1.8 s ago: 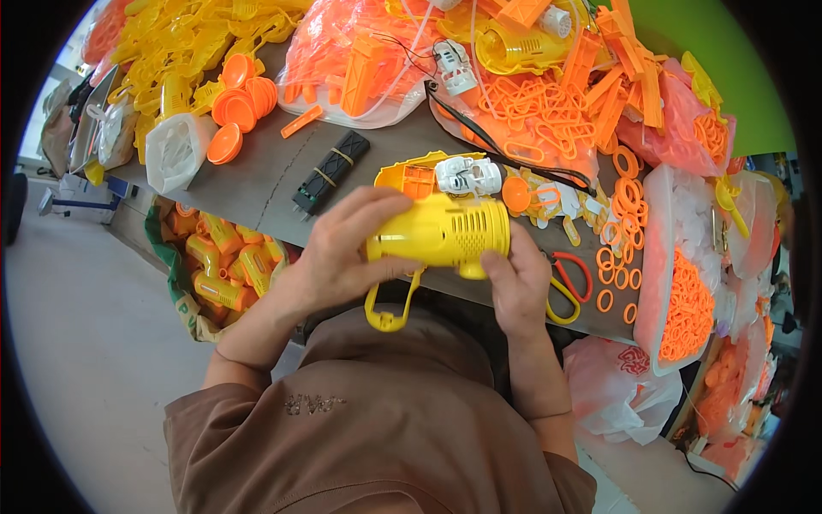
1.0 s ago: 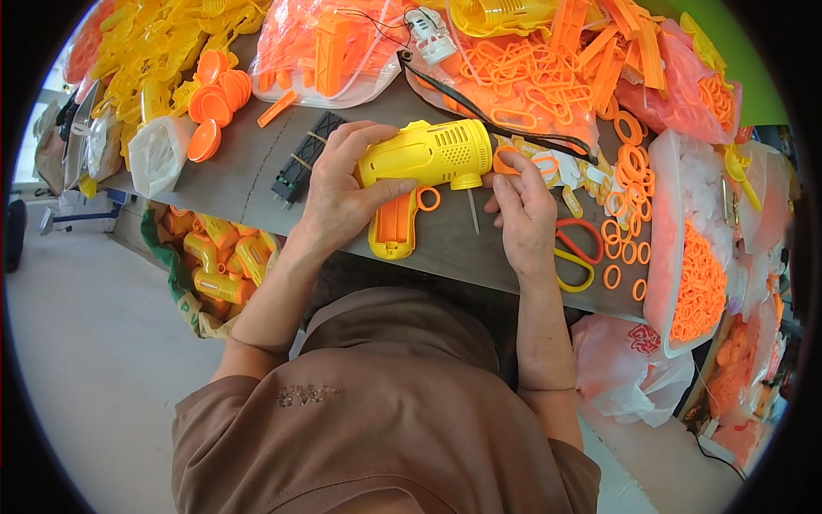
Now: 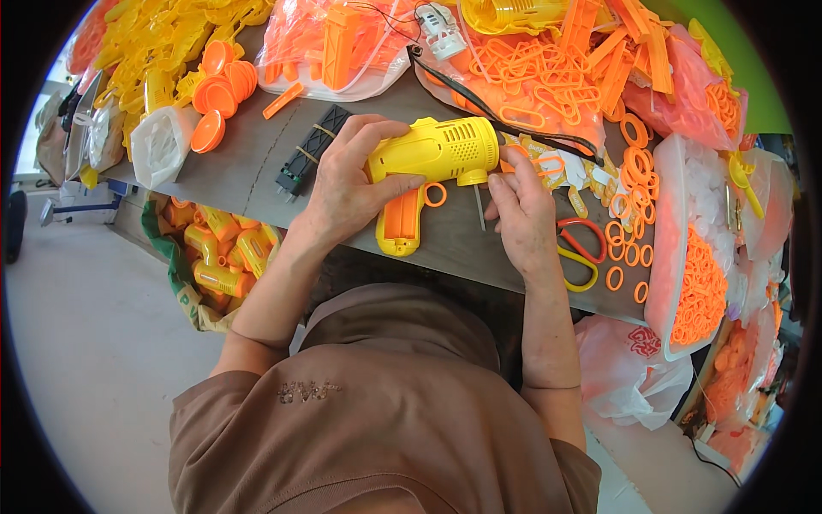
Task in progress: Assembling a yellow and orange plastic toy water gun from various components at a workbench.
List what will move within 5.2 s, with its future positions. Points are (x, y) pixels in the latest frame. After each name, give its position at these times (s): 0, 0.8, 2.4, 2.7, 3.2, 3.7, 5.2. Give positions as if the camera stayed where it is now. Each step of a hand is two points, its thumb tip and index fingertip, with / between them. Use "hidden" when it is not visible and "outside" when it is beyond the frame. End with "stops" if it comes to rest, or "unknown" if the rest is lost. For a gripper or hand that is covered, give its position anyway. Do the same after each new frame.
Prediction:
yellow toy gun body: (433, 154) (439, 184) (435, 172) (339, 182) (349, 222) (327, 188) (320, 223)
left hand: (417, 181)/(404, 131) (418, 232)/(411, 129) (424, 238)/(447, 109) (319, 229)/(353, 107) (339, 269)/(365, 166) (311, 227)/(331, 131) (303, 289)/(323, 153)
right hand: (492, 177)/(496, 150) (481, 216)/(531, 160) (401, 255)/(470, 73) (425, 329)/(459, 222) (441, 313)/(456, 239) (503, 164)/(519, 156) (416, 310)/(441, 238)

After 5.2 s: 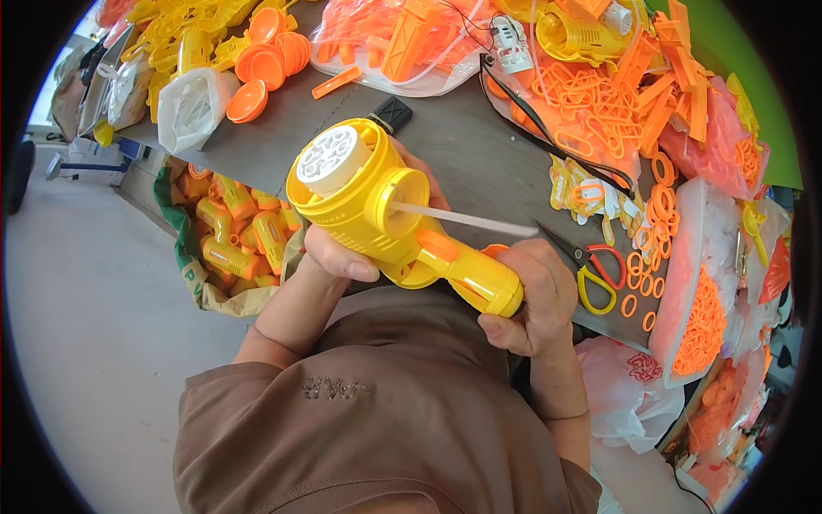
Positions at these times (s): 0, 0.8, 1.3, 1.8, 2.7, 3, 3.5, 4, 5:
yellow toy gun body: (383, 218) (388, 185) (397, 181) (403, 169) (384, 221) (353, 224) (374, 243) (382, 235) (356, 206)
left hand: (357, 286)/(397, 146) (408, 249)/(388, 136) (422, 225)/(406, 138) (436, 220)/(394, 129) (390, 268)/(383, 170) (340, 292)/(357, 149) (288, 291)/(347, 134) (322, 198)/(388, 140) (301, 258)/(325, 125)
right hand: (465, 319)/(499, 251) (484, 229)/(492, 206) (487, 208)/(489, 196) (488, 194)/(493, 184) (461, 262)/(483, 210) (457, 337)/(503, 231) (448, 341)/(483, 263) (444, 335)/(478, 258) (514, 240)/(550, 193)

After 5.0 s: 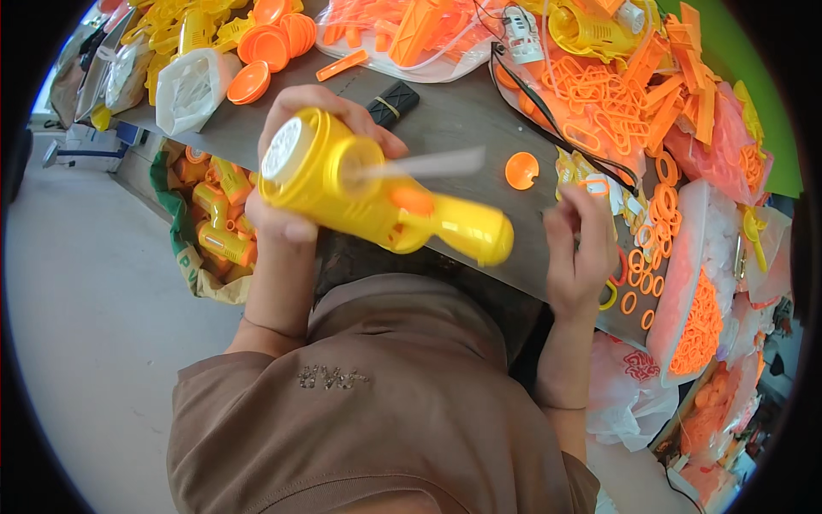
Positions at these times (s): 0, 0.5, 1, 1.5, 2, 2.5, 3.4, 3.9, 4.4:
yellow toy gun body: (360, 190) (373, 170) (404, 187) (444, 171) (430, 173) (414, 181) (402, 220) (403, 237) (418, 247)
small orange notched cap: (521, 170) (525, 168) (517, 224) (522, 180) (580, 195) (547, 202) (522, 269) (509, 281) (512, 297)
left hand: (300, 244)/(329, 105) (325, 138)/(344, 89) (377, 149)/(385, 110) (433, 123)/(424, 102) (409, 125)/(407, 99) (384, 151)/(392, 97) (357, 213)/(399, 125) (373, 240)/(407, 154) (391, 238)/(413, 169)
right hand: (519, 231)/(555, 185) (524, 193)/(526, 182) (528, 218)/(519, 207) (526, 186)/(537, 172) (580, 192)/(592, 181) (556, 217)/(550, 175) (520, 289)/(510, 233) (514, 293)/(501, 249) (620, 201)/(625, 197)

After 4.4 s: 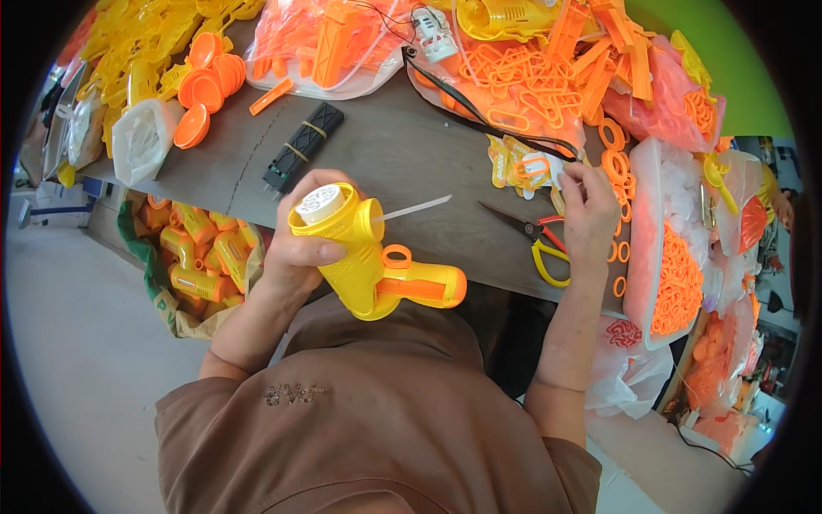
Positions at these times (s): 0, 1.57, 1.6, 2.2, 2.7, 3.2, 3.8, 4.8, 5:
yellow toy gun body: (360, 254) (385, 246) (388, 247) (394, 258) (390, 258) (390, 280) (409, 265) (416, 265) (417, 262)
small orange notched cap: (457, 288) (486, 279) (487, 281) (473, 291) hidden hidden hidden (469, 311) (474, 311)
small orange ring: hidden (569, 197) (553, 200) (447, 240) (438, 254) (440, 281) (449, 252) (464, 258) (467, 255)
large orange nozzle ring: hidden hidden hidden hidden hidden hidden (633, 175) (603, 155) (613, 154)
left hand: (330, 250)/(347, 182) (367, 231)/(381, 168) (370, 233)/(382, 169) (403, 275)/(400, 202) (412, 292)/(405, 210) (410, 323)/(405, 242) (407, 313)/(428, 201) (429, 290)/(438, 217) (430, 286)/(442, 212)
right hand: (565, 177)/(569, 172) (572, 207)/(586, 180) (552, 210)/(567, 175) (448, 265)/(441, 169) (442, 271)/(438, 213) (434, 296)/(447, 278) (435, 278)/(444, 252) (599, 166)/(610, 165) (607, 168)/(615, 165)

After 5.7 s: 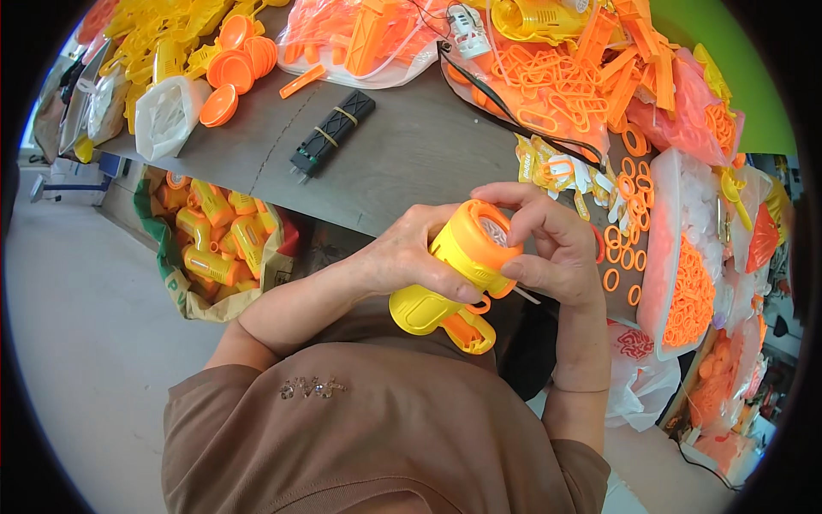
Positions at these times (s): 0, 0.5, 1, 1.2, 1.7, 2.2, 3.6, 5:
yellow toy gun body: (450, 272) (433, 301) (421, 306) (418, 305) (438, 296) (434, 242) (439, 208) (457, 214)
small orange ring: (502, 287) (480, 311) (467, 296) (464, 295) (471, 294) (480, 291) (479, 246) (486, 246)
large orange nozzle ring: (489, 231) (463, 264) (434, 270) (431, 272) (468, 259) (520, 246) (513, 206) (515, 207)
narrow orange plastic strip: (303, 81) (303, 81) (303, 81) (303, 81) (303, 81) (303, 81) (416, 145) (459, 177)
left hand: (470, 301)/(495, 243) (456, 313)/(471, 242) (437, 331)/(451, 246) (434, 326)/(447, 250) (453, 339)/(468, 227) (407, 263)/(414, 203) (406, 161)/(408, 148) (449, 250)/(462, 161)
right hand: (504, 272)/(508, 242) (477, 294)/(489, 273) (440, 309)/(460, 269) (436, 308)/(454, 274) (458, 274)/(461, 219) (522, 246)/(502, 198) (512, 198)/(502, 171) (523, 198)/(507, 175)

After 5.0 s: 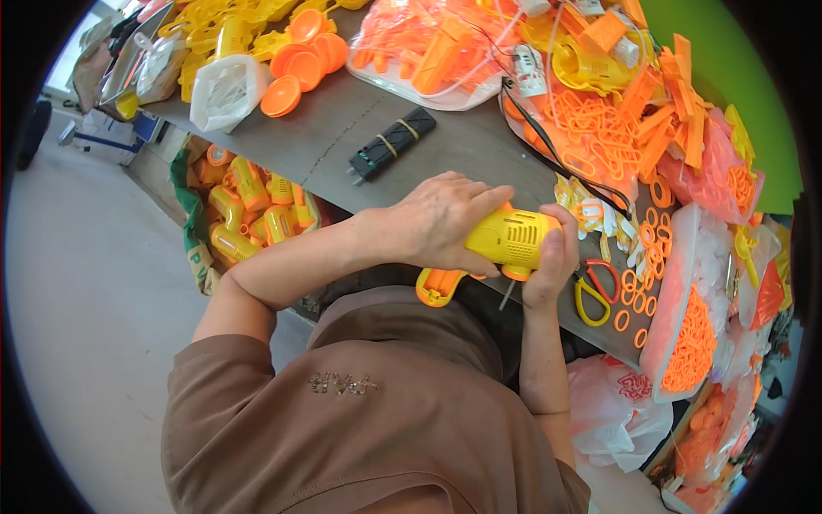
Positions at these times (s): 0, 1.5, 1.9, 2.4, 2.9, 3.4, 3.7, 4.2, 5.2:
yellow toy gun body: (495, 239) (492, 213) (485, 220) (484, 222) (491, 239) (464, 312) (451, 362) (493, 234) (504, 208)
small orange ring: (516, 272) (505, 263) (505, 267) (506, 267) (508, 288) (509, 287) (509, 286) (510, 284) (529, 242)
large orange nozzle ring: (551, 240) (559, 244) (555, 243) (555, 244) (561, 261) (539, 336) (519, 401) (556, 265) (563, 219)
narrow orange plastic strip: (503, 206) (522, 191) (513, 195) (512, 194) (516, 210) (466, 279) (455, 348) (509, 197) (506, 175)
orange dome cap: hidden hidden hidden (263, 85) (433, 216) (395, 294) (387, 337) (440, 203) (454, 196)
left hand: (483, 271)/(507, 192) (432, 200)/(425, 148) (295, 103)/(288, 97) (276, 92)/(263, 98) (420, 178)/(446, 178) (426, 237)/(464, 238) (451, 266)/(486, 302) (454, 122)/(490, 158) (488, 220)/(484, 164)
right hand: (556, 233)/(543, 210) (550, 238)/(552, 212) (543, 239)/(548, 213) (544, 238)/(548, 212) (551, 261)/(551, 228) (499, 356)/(530, 295) (482, 405)/(503, 359) (577, 238)/(554, 231) (587, 171)/(591, 165)

